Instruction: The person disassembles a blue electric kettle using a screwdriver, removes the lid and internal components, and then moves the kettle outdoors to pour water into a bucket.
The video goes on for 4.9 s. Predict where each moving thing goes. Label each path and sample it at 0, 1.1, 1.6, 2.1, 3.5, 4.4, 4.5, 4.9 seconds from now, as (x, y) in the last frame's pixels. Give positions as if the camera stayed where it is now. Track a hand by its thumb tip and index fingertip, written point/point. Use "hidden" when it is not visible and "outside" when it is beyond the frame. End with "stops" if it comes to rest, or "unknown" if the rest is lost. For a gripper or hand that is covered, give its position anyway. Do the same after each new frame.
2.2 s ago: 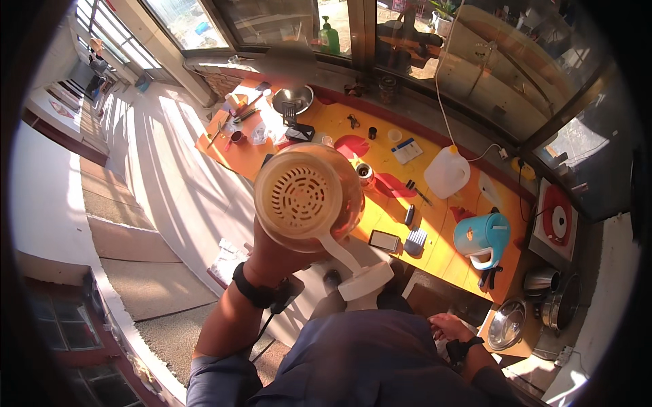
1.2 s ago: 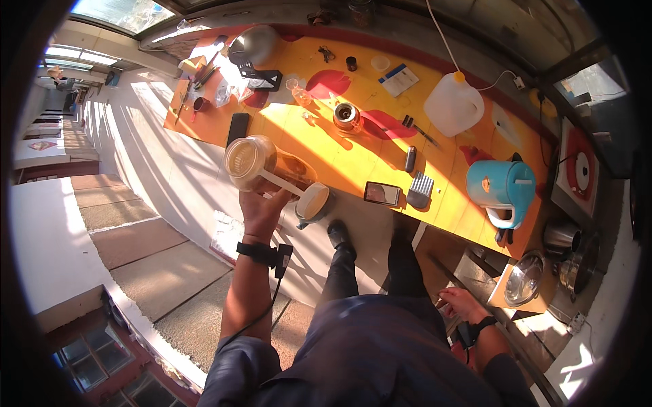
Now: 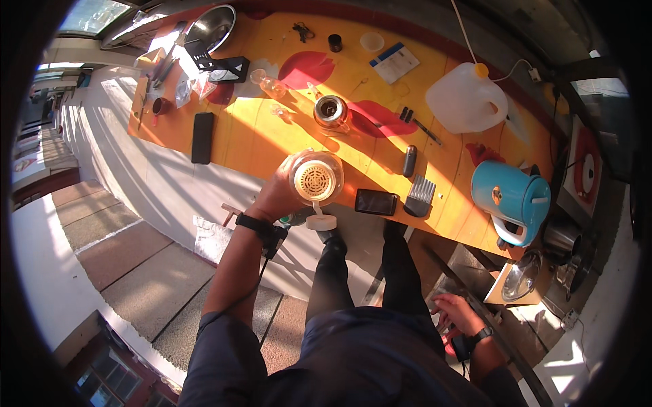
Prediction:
blue electric kettle: (510, 198) (510, 198) (511, 199) (511, 198) (513, 191) (460, 203) (447, 206) (399, 207)
left hand: (324, 191)/(318, 157) (322, 192)/(278, 163) (305, 184)/(273, 145) (257, 195)/(240, 181) (289, 264)/(278, 254) (284, 275)/(273, 266) (281, 278)/(271, 268) (270, 282)/(262, 273)
right hand: (439, 302)/(432, 300) (510, 254)/(517, 240) (509, 236)/(514, 225) (503, 236)/(509, 220) (508, 226)/(515, 213) (486, 247)/(489, 237) (477, 250)/(481, 239) (451, 244)/(451, 232)

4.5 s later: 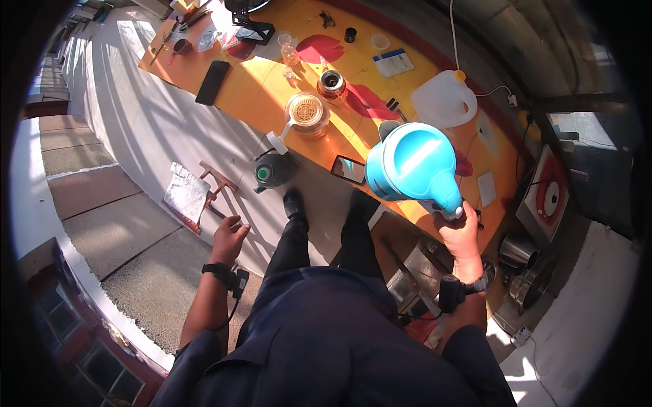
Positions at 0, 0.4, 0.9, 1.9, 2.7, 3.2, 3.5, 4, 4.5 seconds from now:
blue electric kettle: (413, 166) (379, 153) (371, 149) (375, 147) stops
left hand: (248, 226)/(239, 218) (236, 229)/(229, 222) (232, 231)/(225, 224) stops
right hand: (436, 216)/(440, 206) (413, 199)/(414, 187) (408, 191)/(404, 174) (414, 187)/(411, 170) (414, 188)/(413, 166) (416, 187)/(414, 163) stops

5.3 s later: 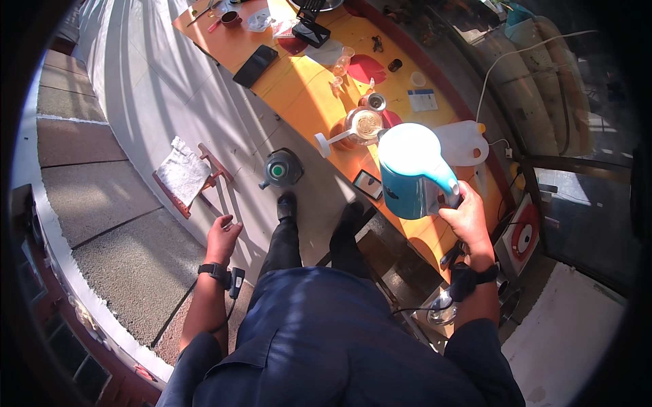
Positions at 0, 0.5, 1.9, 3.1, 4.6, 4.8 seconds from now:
blue electric kettle: (412, 171) (410, 169) (330, 238) (307, 215) (306, 208) (306, 208)
green and white thermos stopper: (277, 170) (277, 170) (277, 170) (279, 172) (225, 220) (223, 219)
left hand: (240, 224)/(231, 216) (241, 226)/(231, 218) (270, 192)/(268, 179) (278, 180)/(280, 167) (229, 224)/(222, 218) (228, 224)/(221, 217)
right hand: (442, 208)/(444, 191) (438, 212)/(441, 196) (350, 276)/(354, 264) (324, 245)/(327, 236) (317, 234)/(323, 226) (318, 233)/(324, 225)

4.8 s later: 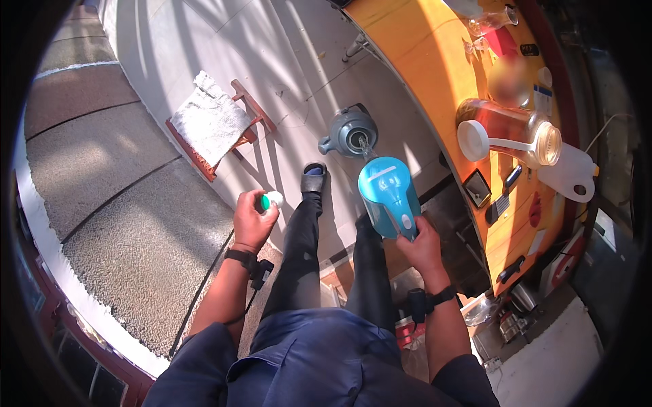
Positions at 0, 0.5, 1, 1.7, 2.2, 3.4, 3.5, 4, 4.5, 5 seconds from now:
green and white thermos stopper: (269, 200) (265, 202) (258, 204) (256, 202) (253, 202) (249, 200) stops
left hand: (274, 204)/(263, 193) (269, 205)/(259, 195) (262, 206)/(252, 197) (260, 204)/(250, 195) (258, 205)/(249, 195) (254, 204)/(244, 193) stops

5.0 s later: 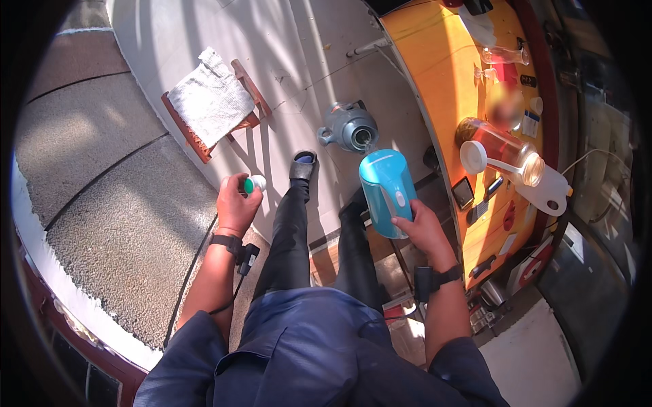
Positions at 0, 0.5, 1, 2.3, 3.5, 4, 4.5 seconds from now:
right hand: (395, 220)/(402, 207) (393, 218)/(402, 205) (390, 217)/(399, 204) (409, 204)/(399, 198) (408, 197)/(403, 193) stops

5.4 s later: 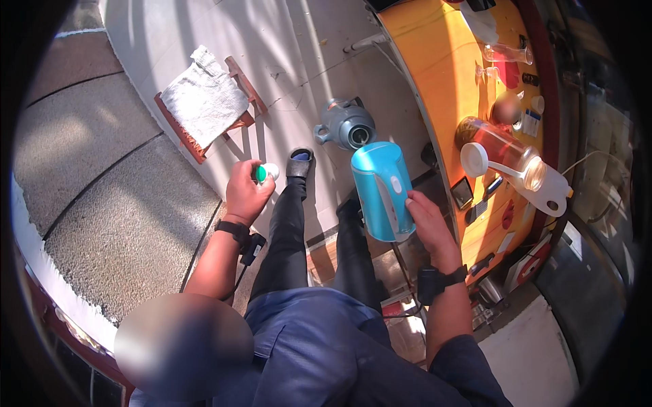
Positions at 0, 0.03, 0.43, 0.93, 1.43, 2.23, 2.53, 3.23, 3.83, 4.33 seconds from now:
blue electric kettle: (383, 190) (383, 191) (382, 187) (394, 206) (400, 221) (392, 225) (351, 208) outside hidden hidden
green and white thermos stopper: (266, 173) (268, 172) (310, 156) (365, 143) (369, 138) (363, 138) (363, 138) (363, 138) hidden hidden
left hand: (267, 176)/(257, 165) (270, 175)/(260, 164) (308, 160)/(301, 147) (354, 150)/(357, 137) (350, 139)/(354, 133) (313, 208)/(305, 192) (277, 240)/(267, 224) (192, 192)/(182, 176) outside outside
right hand: (407, 200)/(399, 196) (407, 202)/(399, 197) (404, 215)/(398, 207) (412, 249)/(403, 237) (413, 263)/(407, 250) (399, 265)/(392, 249) (381, 263)/(371, 234) outside unknown

